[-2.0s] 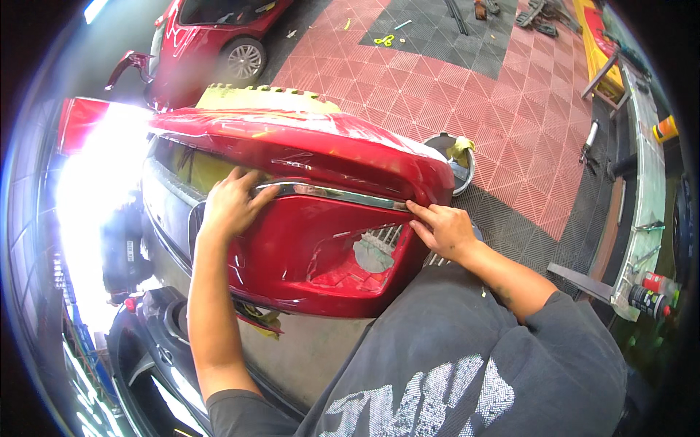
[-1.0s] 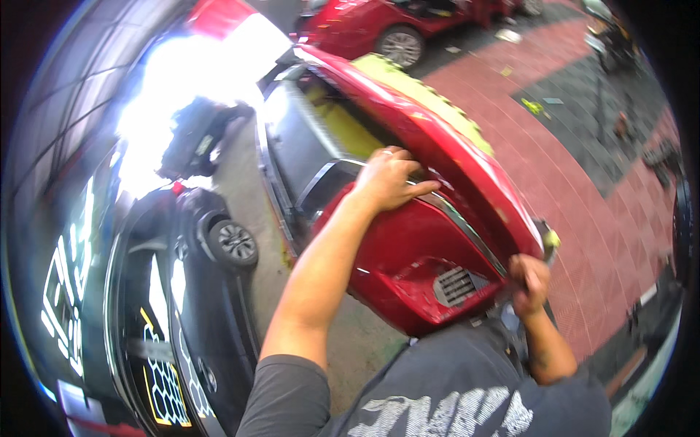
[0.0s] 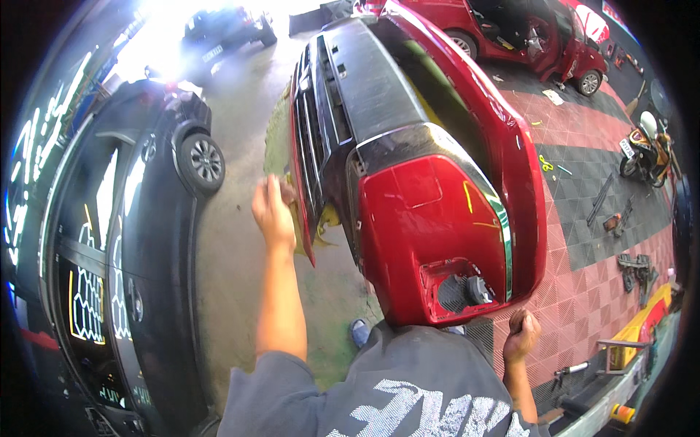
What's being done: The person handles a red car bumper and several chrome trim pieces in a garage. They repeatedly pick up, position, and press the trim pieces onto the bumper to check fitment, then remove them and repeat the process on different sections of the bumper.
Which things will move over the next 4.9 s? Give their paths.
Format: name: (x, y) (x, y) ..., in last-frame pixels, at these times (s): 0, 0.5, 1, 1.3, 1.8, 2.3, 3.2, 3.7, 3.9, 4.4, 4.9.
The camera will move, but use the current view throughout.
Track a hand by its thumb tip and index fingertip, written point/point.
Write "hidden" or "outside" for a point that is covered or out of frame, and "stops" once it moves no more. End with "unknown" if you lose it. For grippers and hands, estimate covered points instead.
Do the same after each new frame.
angled chrome trim piece: outside outside outside outside outside outside (564, 416) (471, 396) (339, 338) (320, 277) (302, 227)
left hand: (269, 179)/(282, 182) (349, 242)/(361, 239) (357, 241)/(369, 240) (356, 264)/(366, 261) (339, 241)/(352, 240) (384, 287)/(387, 274) (483, 389)/(482, 378) (433, 416)/(436, 401) (342, 351)/(353, 343) (307, 295)/(322, 287) (305, 245)/(315, 226)
right hand: (527, 317)/(520, 330) (392, 150)/(387, 124) (390, 157)/(391, 127) (434, 350)/(448, 334) (426, 432)/(434, 434) outside (558, 423)/(561, 422) (519, 414)/(522, 389) (423, 392)/(428, 366) (334, 352)/(338, 340) (341, 294)/(343, 283)

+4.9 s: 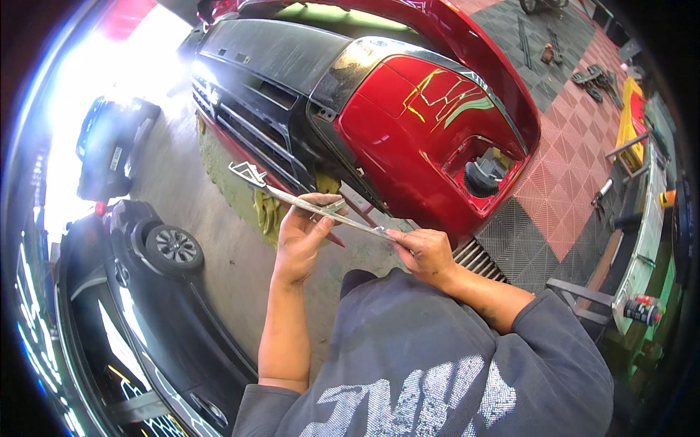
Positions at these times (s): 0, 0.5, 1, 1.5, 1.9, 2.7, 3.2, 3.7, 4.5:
angled chrome trim piece: (314, 208) (337, 183) (337, 186) (346, 167) (351, 172) (348, 161) (358, 154) (365, 151) (405, 122)
left hand: (332, 219)/(326, 196) (338, 188)/(341, 170) (338, 191)/(342, 168) (347, 177)/(347, 166) (346, 175)/(336, 176) (354, 184)/(363, 178) (360, 180)/(371, 180) (374, 171)/(379, 170) (385, 172)/(395, 164)
right hand: (395, 246)/(390, 233) (385, 229)/(395, 224) (385, 231)/(395, 226) (394, 223)/(395, 220) (392, 223)/(396, 225) (399, 187)/(419, 154) (383, 191)/(416, 131) (364, 151)/(342, 115) (347, 107)/(345, 86)

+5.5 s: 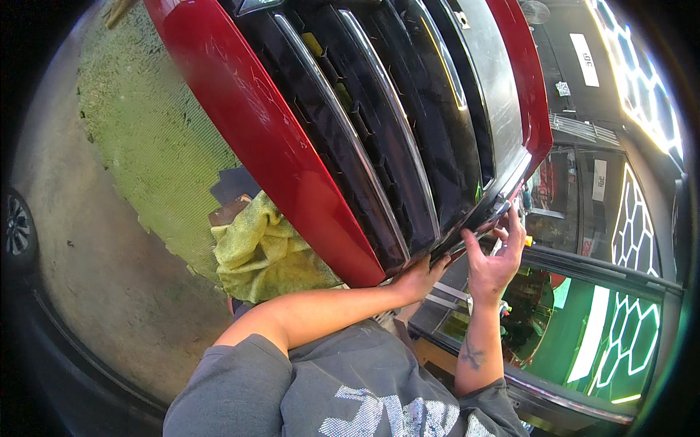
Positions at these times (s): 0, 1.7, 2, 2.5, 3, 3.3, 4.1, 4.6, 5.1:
angled chrome trim piece: (489, 219) (512, 225) (510, 230) (466, 232) (448, 213) (435, 216) (404, 204) (405, 207) (398, 207)
left hand: (451, 260)/(440, 258) (441, 284)/(443, 262) (429, 285)/(450, 274) (439, 264)/(425, 263) (434, 253)/(424, 245) (427, 247)/(415, 244) (406, 264)/(403, 254) (404, 265)/(404, 251) (399, 265)/(396, 245)
right hand: (474, 232)/(510, 205) (487, 236)/(518, 217) (488, 242)/(513, 226) (524, 240)/(538, 217) (588, 156)/(631, 135) (502, 166)/(544, 125) (464, 245)/(448, 238) (460, 247)/(446, 242) (452, 252)/(448, 241)

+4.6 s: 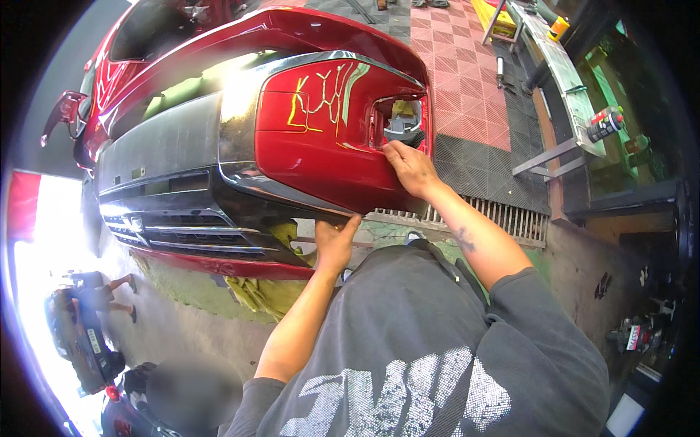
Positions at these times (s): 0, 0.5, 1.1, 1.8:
angled chrome trim piece: (290, 196) (284, 203) (287, 210) (280, 212)
left hand: (359, 217)/(347, 208) (358, 221)/(339, 210) (347, 224)/(322, 207) (357, 221)/(338, 211)
right hand: (385, 149)/(387, 154) (387, 160)/(388, 150) (385, 163)/(384, 149) (386, 167)/(384, 150)

